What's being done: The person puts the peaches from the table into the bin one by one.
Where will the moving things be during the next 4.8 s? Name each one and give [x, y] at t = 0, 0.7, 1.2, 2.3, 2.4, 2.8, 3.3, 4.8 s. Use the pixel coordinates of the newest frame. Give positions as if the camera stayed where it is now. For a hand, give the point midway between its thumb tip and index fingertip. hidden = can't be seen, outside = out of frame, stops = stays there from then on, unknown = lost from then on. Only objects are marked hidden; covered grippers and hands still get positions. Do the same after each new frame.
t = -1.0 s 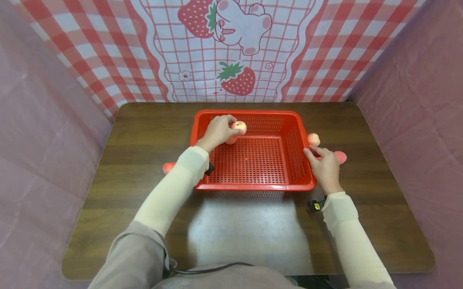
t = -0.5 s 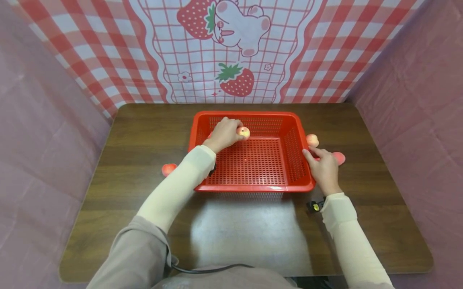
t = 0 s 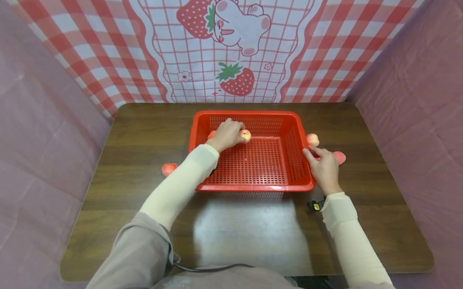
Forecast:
left hand: [250, 136] [249, 137] [249, 137] [242, 130] [240, 129] [236, 128] [230, 124] [195, 128]

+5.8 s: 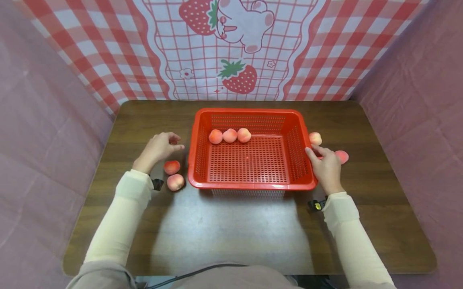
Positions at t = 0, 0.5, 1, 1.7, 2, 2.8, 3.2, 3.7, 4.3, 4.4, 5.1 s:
reddish peach: [171, 167] [171, 167] [171, 167] [172, 168] [171, 168] [172, 166] [174, 153] [178, 133] [205, 116] [208, 116] [234, 120]
left hand: [187, 143] [185, 151] [186, 156] [185, 160] [182, 161] [179, 164] [180, 150] [184, 131] [210, 115] [213, 115] [239, 118]

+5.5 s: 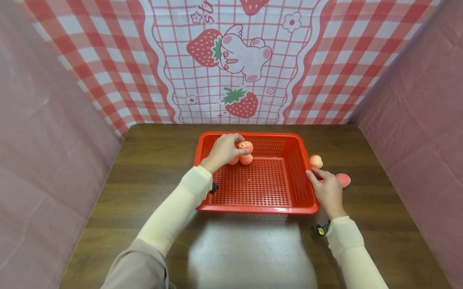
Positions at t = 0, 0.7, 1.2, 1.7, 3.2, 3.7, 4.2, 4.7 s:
reddish peach: [246, 148] [259, 155] [259, 158] [257, 161] [262, 158] stops
left hand: [251, 146] [264, 155] [266, 157] [264, 159] [250, 148] [239, 147] [225, 144] [207, 147]

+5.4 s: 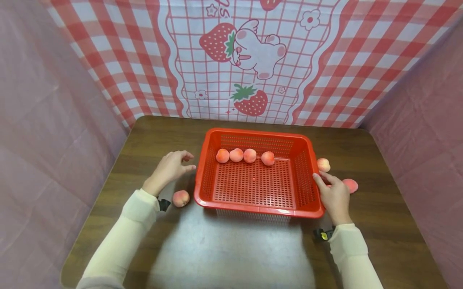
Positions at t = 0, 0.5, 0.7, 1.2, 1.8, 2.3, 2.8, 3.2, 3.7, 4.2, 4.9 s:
pale pink peach: [181, 198] [181, 198] [181, 198] [181, 199] [181, 198] [182, 192] [179, 178] [180, 167] [184, 157] [192, 149] [208, 139]
left hand: [199, 162] [194, 181] [191, 188] [186, 199] [187, 200] [188, 192] [186, 178] [185, 166] [188, 157] [197, 150] [212, 139]

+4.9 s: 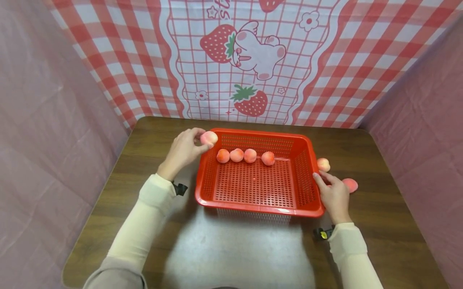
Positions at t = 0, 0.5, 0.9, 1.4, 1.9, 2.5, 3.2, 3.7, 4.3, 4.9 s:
pale pink peach: [209, 139] [222, 134] [233, 133] [248, 137] [262, 144] [273, 152] [282, 158] [287, 163] [284, 162] [282, 158]
left hand: [213, 139] [226, 134] [237, 133] [252, 137] [267, 144] [278, 151] [287, 157] [291, 162] [288, 161] [286, 157]

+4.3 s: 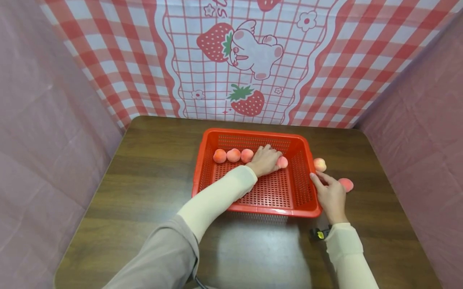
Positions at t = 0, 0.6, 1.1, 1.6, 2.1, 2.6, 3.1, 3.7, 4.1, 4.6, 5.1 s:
left hand: [284, 161] [283, 157] [274, 150] [266, 150] [258, 149] [252, 145] [240, 141] [221, 140] [211, 143] [207, 151] [208, 153]

